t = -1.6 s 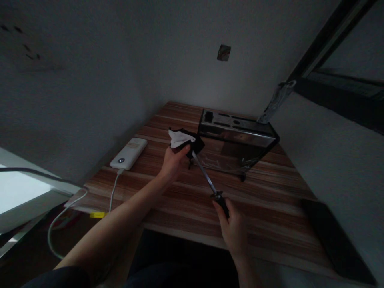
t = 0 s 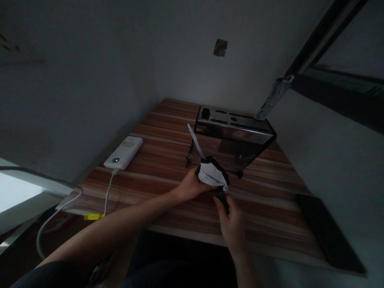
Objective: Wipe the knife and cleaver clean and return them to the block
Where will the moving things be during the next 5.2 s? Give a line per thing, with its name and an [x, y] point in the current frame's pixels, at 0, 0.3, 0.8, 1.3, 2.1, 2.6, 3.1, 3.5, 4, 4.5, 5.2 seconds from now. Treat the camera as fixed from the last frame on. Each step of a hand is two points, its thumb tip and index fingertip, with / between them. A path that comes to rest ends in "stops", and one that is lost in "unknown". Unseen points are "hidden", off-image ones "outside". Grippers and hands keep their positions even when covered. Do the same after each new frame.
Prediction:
honing steel with black handle: [209, 169] [209, 168] [204, 173] [201, 175] [205, 172] [208, 170] [210, 169] [210, 169] [209, 168] [207, 171] [201, 174]
black and white cloth: [212, 174] [206, 163] [185, 141] [172, 133] [187, 144] [202, 160] [214, 175] [214, 176] [210, 171] [194, 151] [172, 135]
left hand: [218, 189]/[215, 175] [214, 175]/[210, 164] [190, 147]/[187, 140] [177, 136]/[174, 131] [195, 151]/[191, 144] [208, 171]/[206, 161] [218, 191]/[216, 177] [219, 193]/[218, 177] [217, 185]/[214, 172] [201, 158]/[197, 149] [177, 137]/[175, 134]

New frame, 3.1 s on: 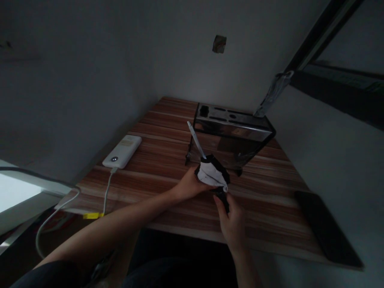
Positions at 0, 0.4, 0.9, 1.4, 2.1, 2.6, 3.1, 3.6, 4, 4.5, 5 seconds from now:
honing steel with black handle: [209, 167] [209, 167] [208, 166] [206, 169] [200, 173] [202, 172] [207, 169] [207, 167] [207, 167] [206, 168] [198, 170]
black and white cloth: [213, 173] [213, 174] [209, 169] [193, 149] [170, 133] [179, 138] [201, 160] [212, 173] [211, 174] [197, 155] [169, 133]
left hand: [217, 189]/[215, 175] [218, 191]/[217, 175] [216, 183]/[213, 170] [199, 155]/[196, 147] [175, 135]/[173, 132] [185, 142]/[183, 138] [208, 169]/[204, 159] [218, 189]/[215, 174] [216, 186]/[215, 173] [204, 162]/[200, 153] [175, 135]/[172, 130]

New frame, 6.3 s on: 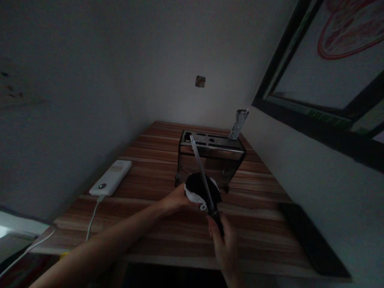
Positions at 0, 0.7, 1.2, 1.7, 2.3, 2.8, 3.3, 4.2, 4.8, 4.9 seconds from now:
honing steel with black handle: [206, 185] [197, 183] [195, 185] [196, 184] [195, 185] [194, 185] [193, 187] [183, 188] [184, 187] [186, 187]
black and white cloth: [201, 191] [200, 194] [199, 195] [198, 194] [199, 194] [196, 193] [185, 178] [152, 152] [156, 155] [163, 159]
left hand: [202, 205]/[203, 188] [205, 209]/[203, 194] [206, 209]/[203, 195] [206, 208]/[203, 194] [207, 208]/[202, 195] [204, 205]/[203, 193] [194, 185]/[192, 177] [159, 152]/[156, 146] [165, 157]/[164, 151] [170, 161]/[168, 155]
right hand: [211, 219]/[207, 219] [206, 217]/[203, 214] [203, 216]/[201, 219] [201, 217]/[199, 217] [201, 217]/[200, 219] [200, 217]/[198, 216] [198, 218]/[197, 214] [194, 220]/[194, 218] stops

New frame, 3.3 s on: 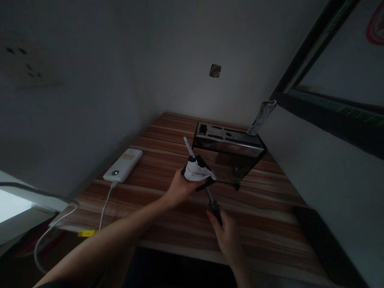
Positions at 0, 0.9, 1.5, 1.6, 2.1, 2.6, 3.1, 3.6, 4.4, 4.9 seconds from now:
honing steel with black handle: [203, 181] [193, 181] [195, 181] [196, 180] [202, 181] [207, 179] [206, 179] [206, 178] [199, 182] [194, 184]
black and white cloth: [198, 172] [166, 142] [170, 146] [176, 150] [196, 170] [211, 190] [213, 190] [210, 188] [180, 153] [168, 146]
left hand: [207, 180]/[205, 171] [173, 143]/[170, 137] [179, 149]/[177, 143] [184, 153]/[181, 147] [205, 177]/[204, 171] [221, 203]/[217, 191] [220, 206]/[216, 192] [219, 200]/[218, 190] [186, 158]/[185, 151] [172, 147]/[169, 142]

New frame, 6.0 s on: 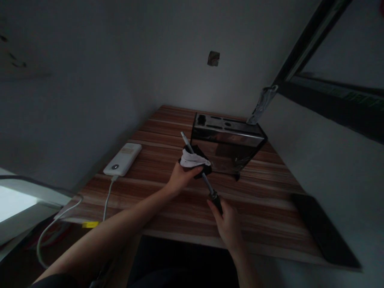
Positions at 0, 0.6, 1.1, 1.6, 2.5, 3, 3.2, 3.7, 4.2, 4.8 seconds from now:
honing steel with black handle: [202, 172] [204, 171] [204, 171] [205, 172] [201, 175] [195, 175] [194, 176] [196, 175] [202, 175] [206, 171]
black and white cloth: [194, 161] [210, 178] [210, 178] [207, 173] [184, 148] [165, 138] [163, 138] [167, 140] [185, 151] [205, 173]
left hand: [203, 167]/[202, 162] [217, 193]/[214, 180] [217, 193]/[213, 179] [215, 185]/[213, 176] [190, 153]/[188, 147] [171, 139]/[169, 134] [168, 137]/[167, 133] [173, 140]/[173, 137] [192, 156]/[188, 149] [215, 184]/[212, 175]

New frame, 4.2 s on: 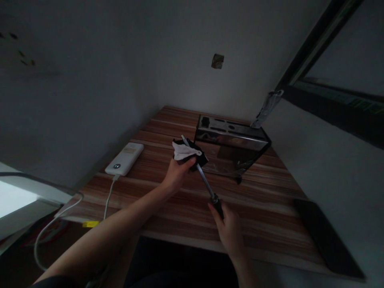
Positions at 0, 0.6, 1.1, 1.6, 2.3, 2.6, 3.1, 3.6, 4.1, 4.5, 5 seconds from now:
black and white cloth: [188, 153] [207, 175] [213, 182] [212, 179] [199, 161] [188, 150] [172, 139] [173, 140] [192, 153] [201, 165] [212, 182]
left hand: [196, 158]/[191, 151] [217, 187]/[214, 178] [221, 198]/[216, 183] [220, 192]/[216, 180] [209, 170]/[207, 164] [196, 156]/[193, 149] [178, 141]/[176, 137] [179, 142]/[177, 139] [199, 160]/[195, 153] [210, 175]/[208, 168] [221, 197]/[217, 183]

